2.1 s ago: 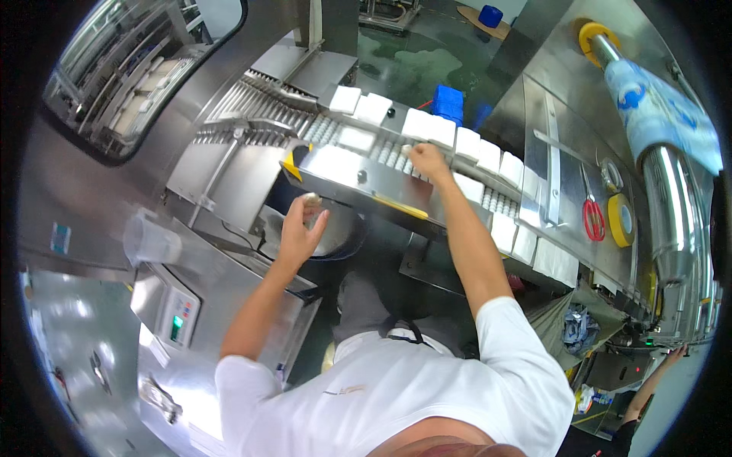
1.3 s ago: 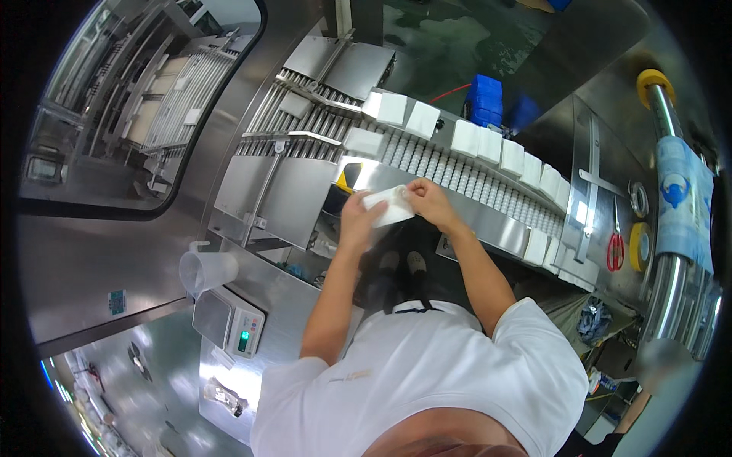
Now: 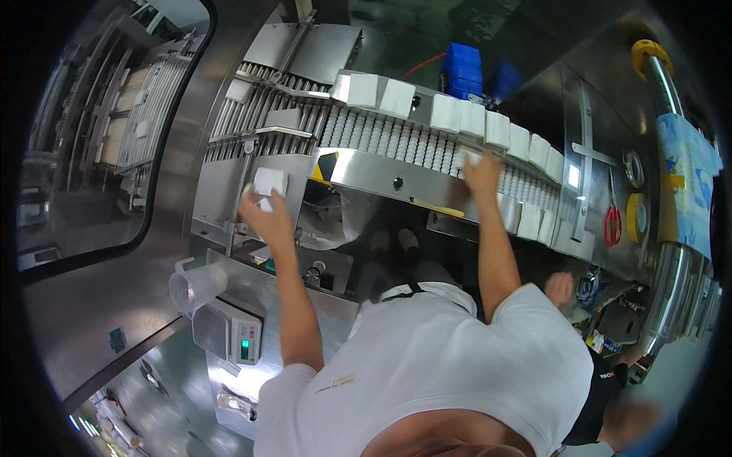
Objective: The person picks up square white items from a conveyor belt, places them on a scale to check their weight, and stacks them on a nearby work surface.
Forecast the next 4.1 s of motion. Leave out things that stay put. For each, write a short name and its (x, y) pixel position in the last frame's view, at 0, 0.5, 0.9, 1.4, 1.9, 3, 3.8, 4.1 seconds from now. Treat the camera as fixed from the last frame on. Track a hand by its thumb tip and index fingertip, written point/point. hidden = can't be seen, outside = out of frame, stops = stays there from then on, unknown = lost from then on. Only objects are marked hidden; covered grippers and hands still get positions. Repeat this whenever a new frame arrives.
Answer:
bunch of white wipes: (470, 160) (468, 155) (432, 147) (422, 141) (335, 117) (329, 195) hidden hidden
bunch of white wipes: hidden (281, 108) (357, 121) (374, 129) (265, 107) (289, 267) (286, 359) (286, 359)
bunch of white wipes: hidden hidden hidden hidden hidden hidden (398, 142) (421, 153)
bunch of white wipes: hidden hidden hidden hidden hidden hidden (282, 113) (340, 121)
left hand: (275, 192)/(252, 188) (289, 110)/(268, 102) (366, 128)/(336, 109) (389, 137)/(359, 117) (278, 105)/(266, 99) (306, 272)/(284, 257) (282, 225)/(267, 212) (346, 119)/(312, 110)
right hand: (465, 155)/(482, 156) (467, 157)/(466, 155) (432, 149)/(444, 142) (422, 141)/(423, 132) (341, 116)/(344, 114) (336, 199)/(332, 178) (416, 143)/(433, 143) (422, 145)/(444, 145)

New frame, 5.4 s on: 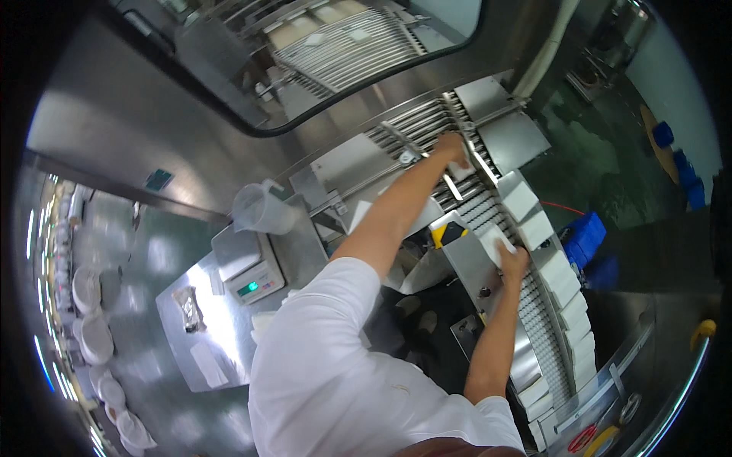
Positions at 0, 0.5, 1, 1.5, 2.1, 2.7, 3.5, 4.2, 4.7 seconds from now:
bunch of white wipes: (496, 243) (505, 255) (323, 332) (329, 333) stops
bunch of white wipes: (460, 166) (439, 302) (239, 337) stops
bunch of white wipes: hidden hidden hidden (446, 150) (480, 204) (523, 284) (455, 162) (460, 161) (305, 263)
bunch of white wipes: hidden hidden hidden hidden (431, 147) (487, 228) (446, 138) (304, 273) (226, 312)
left hand: (466, 169)/(456, 143) (452, 312)/(438, 282) (243, 334)/(233, 327) (232, 307)/(218, 300) (430, 143)/(423, 127) (482, 235)/(485, 212) (454, 149)/(444, 125) (316, 292)/(300, 281) (224, 314)/(225, 310)
right hand: (498, 241)/(511, 250) (513, 261)/(520, 260) (325, 331)/(337, 311) (506, 246)/(509, 245) (478, 204)/(499, 222) (520, 285)/(528, 287) (453, 164)/(461, 169) (459, 162)/(479, 160) (313, 265)/(327, 248)

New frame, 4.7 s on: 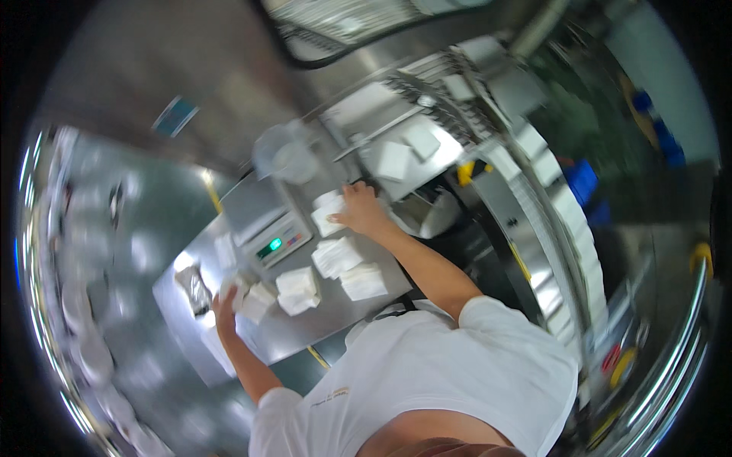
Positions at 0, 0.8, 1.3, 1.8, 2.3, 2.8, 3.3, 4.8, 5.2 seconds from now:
bunch of white wipes: (329, 213) (355, 207) stops
bunch of white wipes: hidden (546, 255) (564, 285) (554, 285) (559, 265) (506, 162) (494, 153) hidden hidden
bunch of white wipes: hidden (444, 80) (454, 120) (502, 174) (507, 158) (445, 101) (483, 129) hidden hidden
bunch of white wipes: hidden hidden hidden hidden hidden hidden hidden (496, 149) (508, 174)
bunch of white wipes: hidden hidden hidden hidden hidden hidden hidden (474, 82) (481, 132)
left hand: (233, 289)/(233, 285) (322, 179)/(313, 163) (465, 121)/(461, 98) (502, 180)/(502, 160) (510, 170)/(499, 152) (458, 103)/(443, 81) (485, 137)/(484, 120) (462, 89)/(456, 74) (480, 127)/(468, 109)
right hand: (336, 215)/(349, 195) (551, 260)/(553, 271) (566, 286)/(572, 290) (559, 286)/(565, 293) (563, 270)/(566, 267) (511, 170)/(509, 166) (496, 157)/(506, 163) (500, 151)/(511, 168) (515, 181)/(514, 184)

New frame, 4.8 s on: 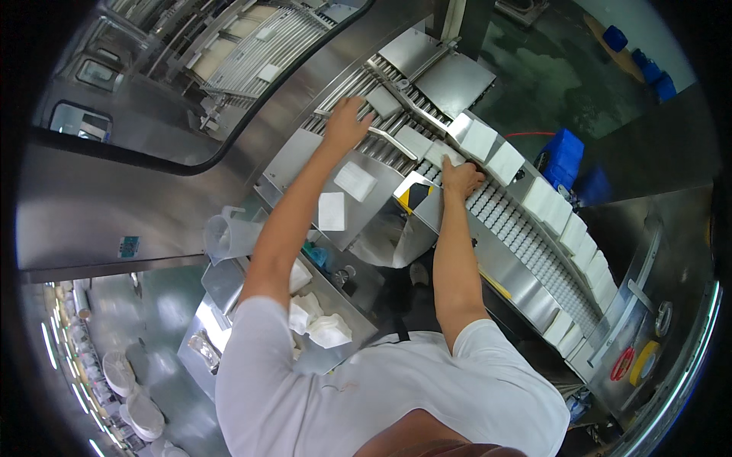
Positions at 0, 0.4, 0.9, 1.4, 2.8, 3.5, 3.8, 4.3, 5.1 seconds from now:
bunch of white wipes: (444, 157) (462, 180) (475, 173) (451, 169) (268, 332) hidden hidden hidden hidden
bunch of white wipes: (383, 102) (426, 143) (469, 153) (370, 110) (250, 380) hidden hidden hidden hidden
bunch of white wipes: hidden hidden hidden hidden hidden (463, 175) (456, 178) (499, 215) (453, 177)
bunch of white wipes: hidden hidden hidden hidden hidden (432, 138) (447, 154) (469, 173) (422, 137)
left hand: (372, 116)/(362, 102) (421, 139)/(405, 122) (467, 155)/(462, 143) (373, 111)/(360, 94) (255, 386)/(249, 378) (279, 260)/(268, 247) (446, 159)/(430, 135) (467, 184)/(462, 163) (430, 136)/(419, 119)
right hand: (447, 158)/(468, 171) (470, 188)/(473, 189) (479, 180)/(489, 171) (455, 173)/(462, 171) (282, 336)/(280, 317) (487, 193)/(496, 198) (456, 181)/(478, 182) (498, 212)/(510, 209) (450, 181)/(475, 177)

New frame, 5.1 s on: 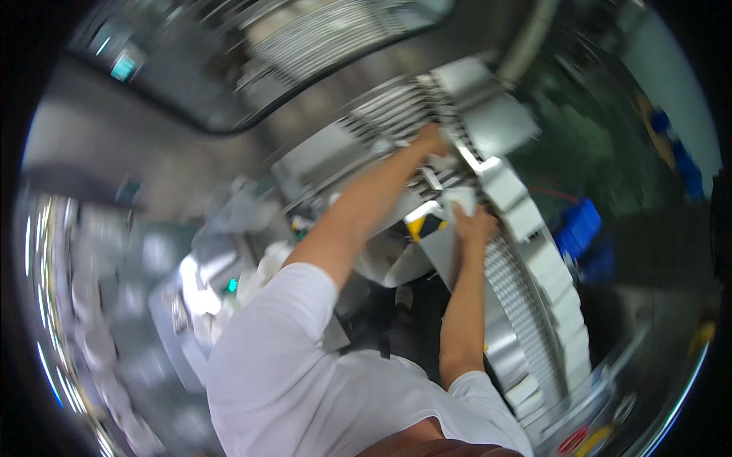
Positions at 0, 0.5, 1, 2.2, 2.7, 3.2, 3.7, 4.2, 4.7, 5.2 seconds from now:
bunch of white wipes: (460, 202) (506, 208) (208, 312) hidden hidden hidden (207, 323) (207, 323) hidden hidden
bunch of white wipes: (440, 154) (426, 169) (198, 336) hidden hidden hidden (202, 338) (202, 338) hidden hidden
bunch of white wipes: hidden hidden hidden (476, 217) (495, 234) (446, 181) (487, 211) (237, 312) (227, 324) hidden
bunch of white wipes: hidden hidden hidden (466, 186) (451, 198) (424, 125) (504, 172) (189, 283) (213, 294) hidden
left hand: (448, 156)/(443, 136) (427, 191)/(409, 165) (196, 335)/(196, 331) (467, 190)/(459, 167) (451, 209)/(449, 188) (432, 134)/(426, 122) (492, 187)/(489, 172) (190, 288)/(187, 276) (211, 288)/(197, 277) (350, 213)/(345, 189)
right hand: (456, 206)/(481, 209) (477, 198)/(503, 199) (215, 322)/(212, 310) (467, 224)/(482, 221) (487, 236)/(497, 234) (447, 191)/(463, 181) (483, 213)/(493, 212) (260, 311)/(258, 287) (250, 326)/(247, 307) (472, 219)/(488, 212)

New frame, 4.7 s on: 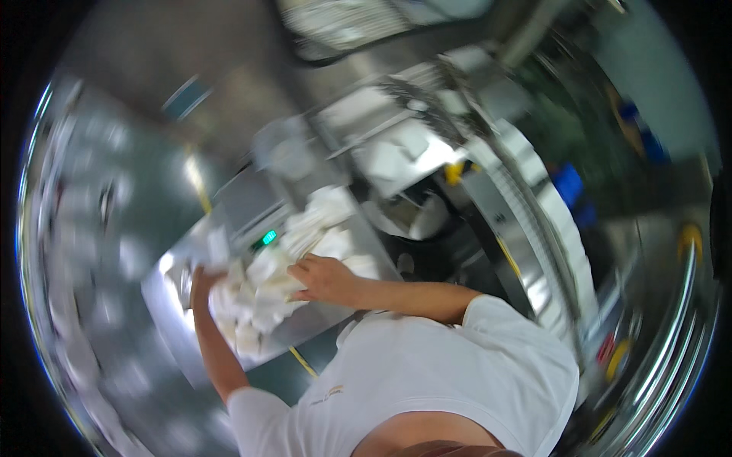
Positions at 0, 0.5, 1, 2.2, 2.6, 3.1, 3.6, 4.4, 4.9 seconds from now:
bunch of white wipes: hidden (490, 168) (496, 180) (491, 158) (462, 179) (311, 244) (334, 238) hidden hidden
bunch of white wipes: hidden (482, 146) (482, 155) (489, 138) (376, 195) (323, 288) (322, 280) hidden hidden
white folded wipe stack: hidden hidden hidden hidden hidden hidden (491, 166) (526, 213) (480, 154)
white folded wipe stack: hidden hidden hidden hidden hidden hidden (481, 137) (491, 160) (456, 101)
left hand: (224, 271)/(205, 262) (410, 155)/(406, 134) (488, 162)/(476, 140) (481, 138)/(477, 124) (387, 214)/(365, 193) (337, 297)/(319, 286) (336, 277)/(317, 270) (494, 172)/(485, 148) (459, 111)/(449, 94)
right hand: (304, 286)/(298, 266) (489, 173)/(500, 167) (495, 188)/(505, 185) (479, 162)/(484, 155) (464, 192)/(463, 168) (327, 263)/(324, 236) (507, 182)/(513, 177) (522, 222)/(530, 221) (479, 164)/(487, 158)

